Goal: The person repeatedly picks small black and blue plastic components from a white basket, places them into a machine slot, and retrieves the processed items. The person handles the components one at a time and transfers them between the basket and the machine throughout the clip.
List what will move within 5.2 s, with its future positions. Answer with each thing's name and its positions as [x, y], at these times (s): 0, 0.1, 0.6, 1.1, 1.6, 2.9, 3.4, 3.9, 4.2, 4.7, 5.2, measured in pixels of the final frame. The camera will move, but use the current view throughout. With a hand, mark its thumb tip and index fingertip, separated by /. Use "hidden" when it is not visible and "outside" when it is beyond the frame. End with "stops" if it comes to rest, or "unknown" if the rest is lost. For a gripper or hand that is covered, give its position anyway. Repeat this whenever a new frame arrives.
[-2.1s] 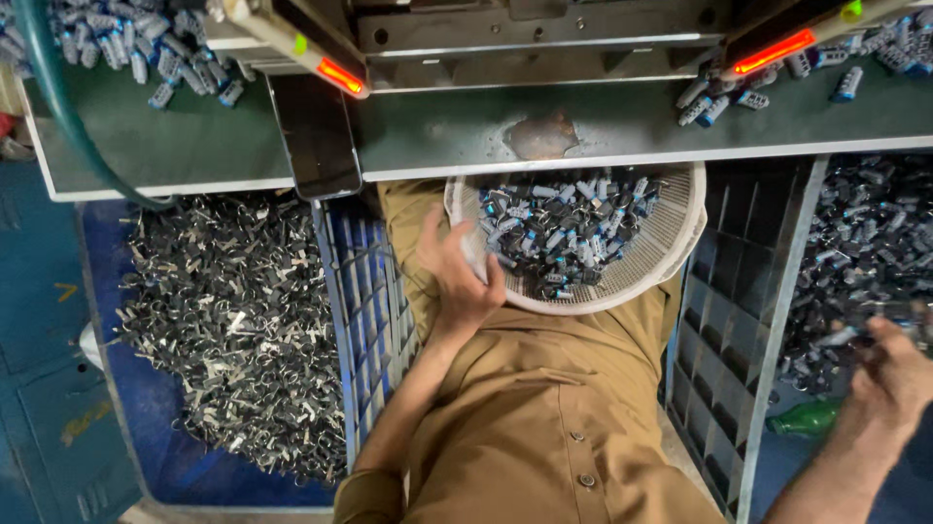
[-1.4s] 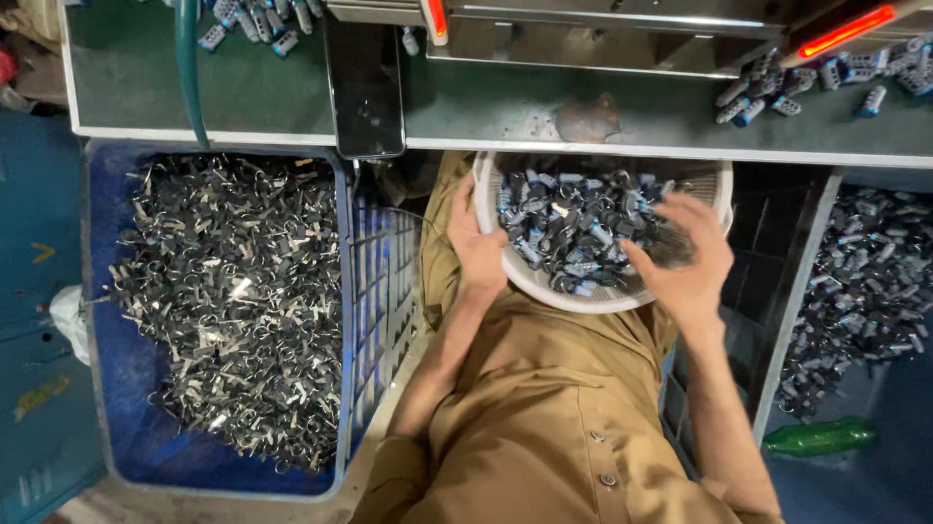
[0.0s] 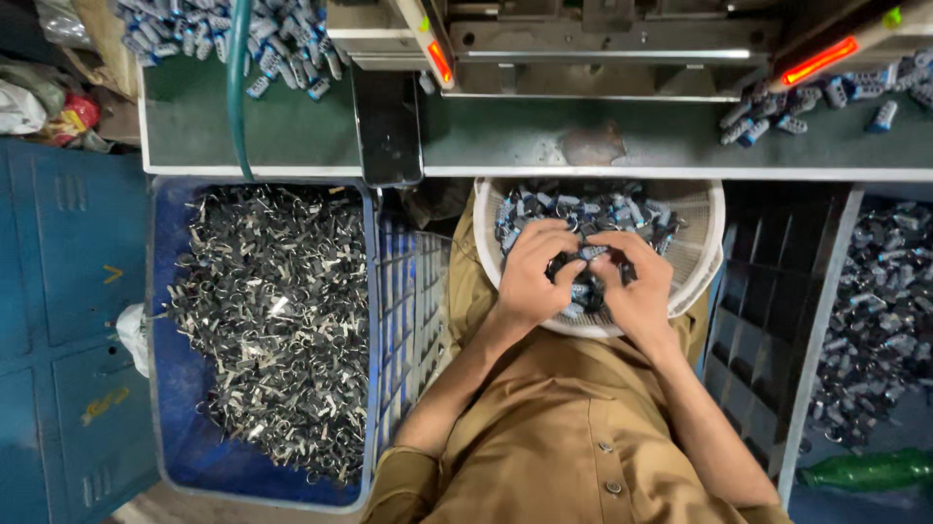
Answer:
small blue-grey plastic component: [590, 252] [590, 248] [575, 226] outside hidden hidden hidden hidden hidden hidden hidden
small blue-grey plastic component: hidden hidden hidden hidden hidden [566, 222] [591, 178] [617, 138] hidden hidden hidden
small blue-grey plastic component: hidden hidden hidden hidden hidden hidden hidden hidden hidden [525, 163] [558, 196]
left hand: [577, 261]/[571, 250] [576, 257]/[570, 246] [541, 235]/[551, 222] [517, 173]/[523, 167] [522, 181]/[522, 187] [576, 226]/[576, 203] [560, 177]/[554, 161] [501, 153]/[501, 134] [476, 151]/[511, 170] [487, 156]/[502, 178] [536, 191]/[532, 185]
right hand: [601, 266]/[595, 242] [595, 269]/[592, 239] [578, 232]/[594, 218] [640, 3]/outside [609, 70]/[602, 54] [582, 229]/[587, 207] [583, 197]/[588, 172] [615, 145]/[647, 118] outside [546, 178]/[541, 145] [565, 207]/[583, 184]

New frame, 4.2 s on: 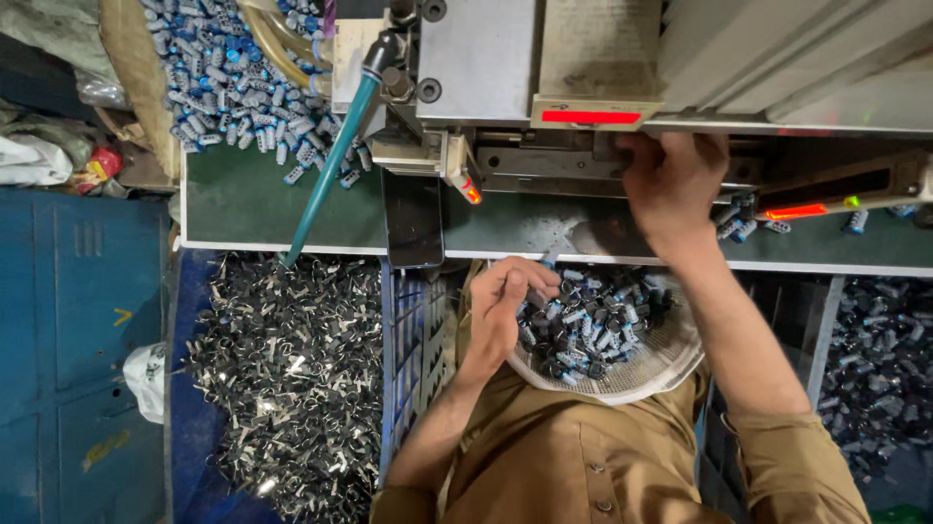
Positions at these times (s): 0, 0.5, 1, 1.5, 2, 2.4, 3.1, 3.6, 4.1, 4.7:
small blue-grey plastic component: hidden [558, 277] [583, 296] [616, 263] hidden hidden hidden hidden hidden hidden
small blue-grey plastic component: hidden hidden hidden hidden hidden hidden [584, 298] [602, 290] hidden hidden
left hand: [519, 270]/[546, 281] [527, 271]/[538, 286] [567, 299]/[563, 293] [495, 319]/[515, 333] [548, 295]/[554, 299] [547, 300]/[547, 288] [561, 301]/[564, 289] [577, 298]/[573, 291] [561, 229]/[538, 245] [558, 224]/[533, 243]
right hand: [646, 151]/[644, 151] [575, 287]/[572, 261] [586, 299]/[602, 283] [623, 258]/[649, 249] [639, 133]/[636, 136] [623, 290]/[596, 272] [593, 304]/[588, 287] [601, 293]/[619, 284] [658, 190]/[675, 188] [813, 203]/[817, 191]

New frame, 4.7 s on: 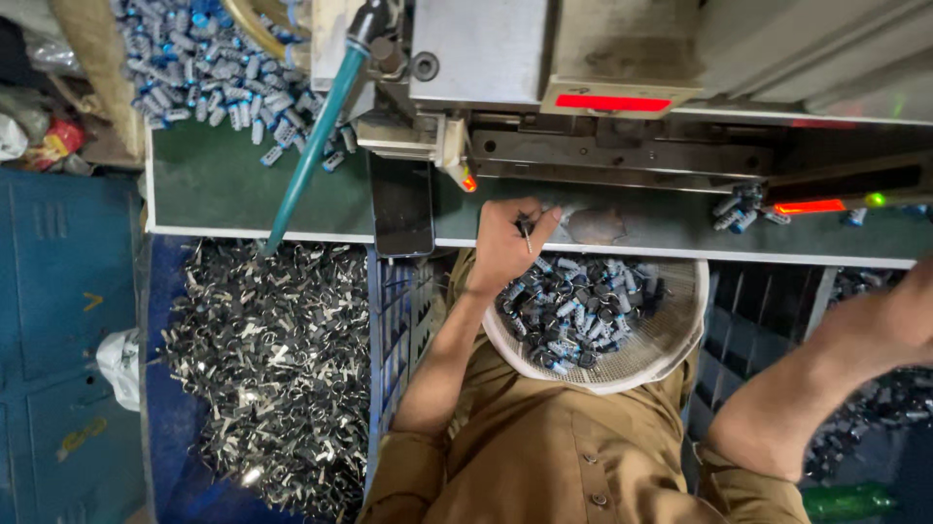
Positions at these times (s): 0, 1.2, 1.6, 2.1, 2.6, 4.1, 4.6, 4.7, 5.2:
small blue-grey plastic component: hidden hidden hidden hidden [553, 288] [642, 108] [634, 118] stops
left hand: [557, 211]/[530, 230] [559, 217]/[529, 235] [555, 230]/[534, 252] [528, 290]/[548, 285] [488, 277]/[534, 298] [538, 320]/[540, 315] [540, 292]/[544, 274] [537, 295]/[551, 267] [557, 317]/[566, 307]
right hand: [839, 194]/[841, 180] [577, 292]/[581, 286] [568, 288]/[575, 276] [650, 273]/[661, 267] [549, 299]/[555, 277] [665, 131]/[661, 138] [746, 234]/[725, 205] unknown

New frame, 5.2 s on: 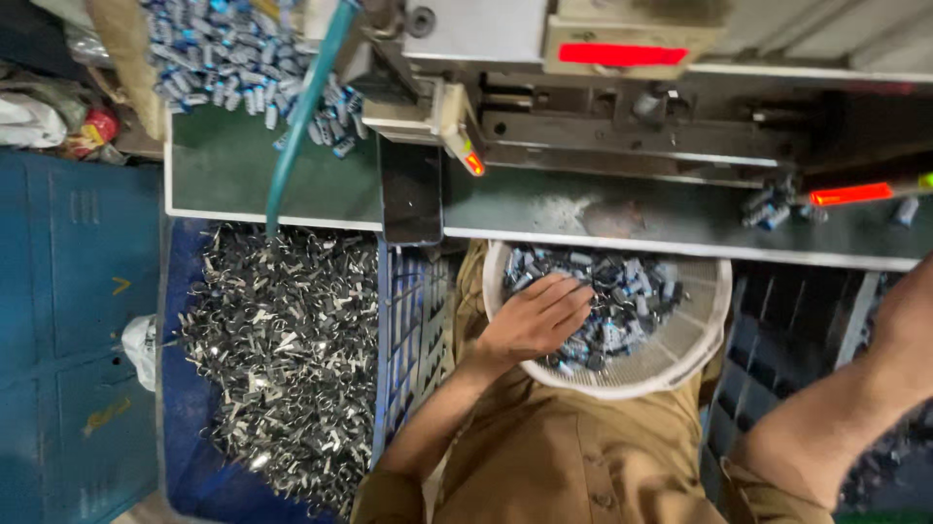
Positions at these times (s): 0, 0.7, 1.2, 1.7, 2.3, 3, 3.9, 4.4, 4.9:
small blue-grey plastic component: hidden [574, 298] [592, 296] [655, 108] [646, 112] [646, 112] hidden hidden hidden
left hand: [568, 316]/[578, 305] [554, 306]/[563, 293] [562, 319]/[564, 310] [553, 298]/[547, 294] [553, 297]/[546, 295] [553, 299]/[547, 297] [567, 311]/[560, 297] [576, 312]/[564, 302] [572, 323]/[560, 309]
right hand: [890, 245]/[894, 221] [580, 296]/[589, 291] [594, 296]/[609, 291] [690, 123]/[684, 115] [837, 232]/[884, 197] unknown

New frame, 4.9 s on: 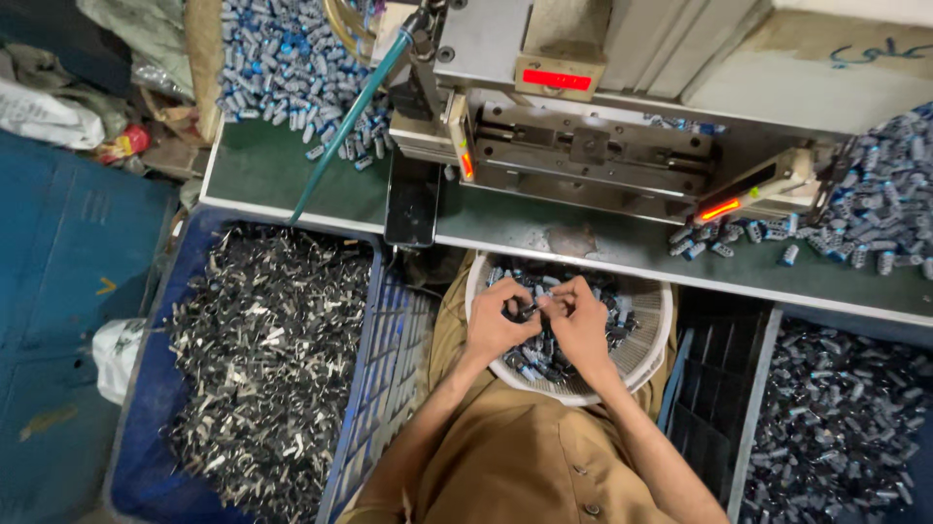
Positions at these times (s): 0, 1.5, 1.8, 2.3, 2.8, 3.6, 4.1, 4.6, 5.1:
small blue-grey plastic component: [542, 295] [596, 148] [576, 123] hidden hidden hidden hidden hidden hidden
small blue-grey plastic component: hidden hidden hidden hidden hidden [531, 295] [531, 296] [596, 192] hidden
left hand: [537, 317]/[528, 303] [507, 300]/[506, 291] [506, 298]/[506, 289] [500, 293]/[499, 281] [502, 288]/[501, 275] [503, 287]/[506, 275] [523, 296]/[520, 282] [516, 288]/[514, 280] [518, 288]/[515, 279]
right hand: [543, 300]/[558, 296] [613, 174]/[613, 161] [601, 146]/[588, 141] [803, 201]/[842, 191] [757, 244]/[769, 232] [534, 306]/[534, 288] [532, 301]/[531, 287] [607, 197]/[613, 188] [605, 155]/[595, 140]

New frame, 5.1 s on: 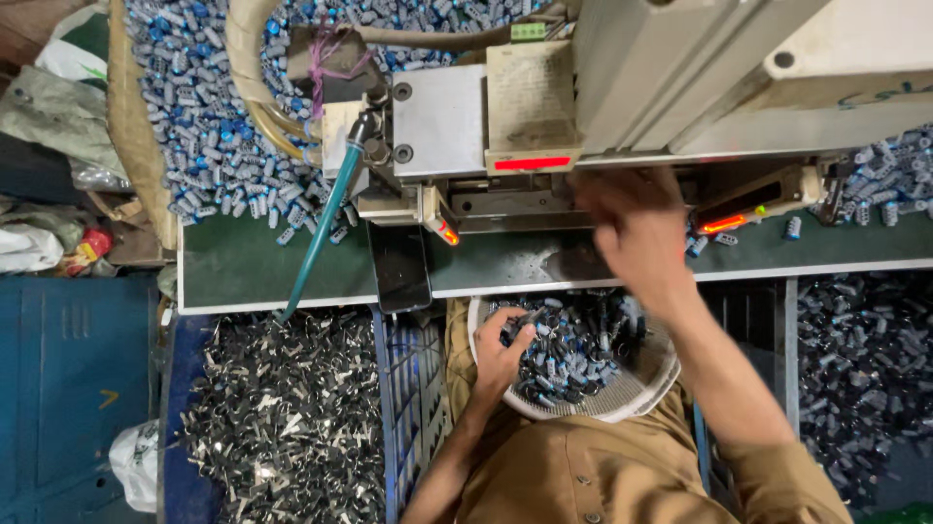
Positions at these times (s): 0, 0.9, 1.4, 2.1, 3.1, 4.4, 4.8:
small blue-grey plastic component: hidden hidden [541, 325] [590, 237] hidden hidden hidden
left hand: [530, 327]/[525, 317] [531, 327]/[526, 318] [529, 334]/[527, 322] [521, 329]/[520, 316] [519, 321]/[518, 310] [501, 331]/[497, 318] [549, 341]/[535, 313]
right hand: [597, 204]/[585, 193] [818, 247]/[817, 247] [544, 331]/[540, 316] [602, 236]/[609, 230] [802, 211]/[861, 187] [534, 359]/[529, 321] [559, 341]/[553, 321]

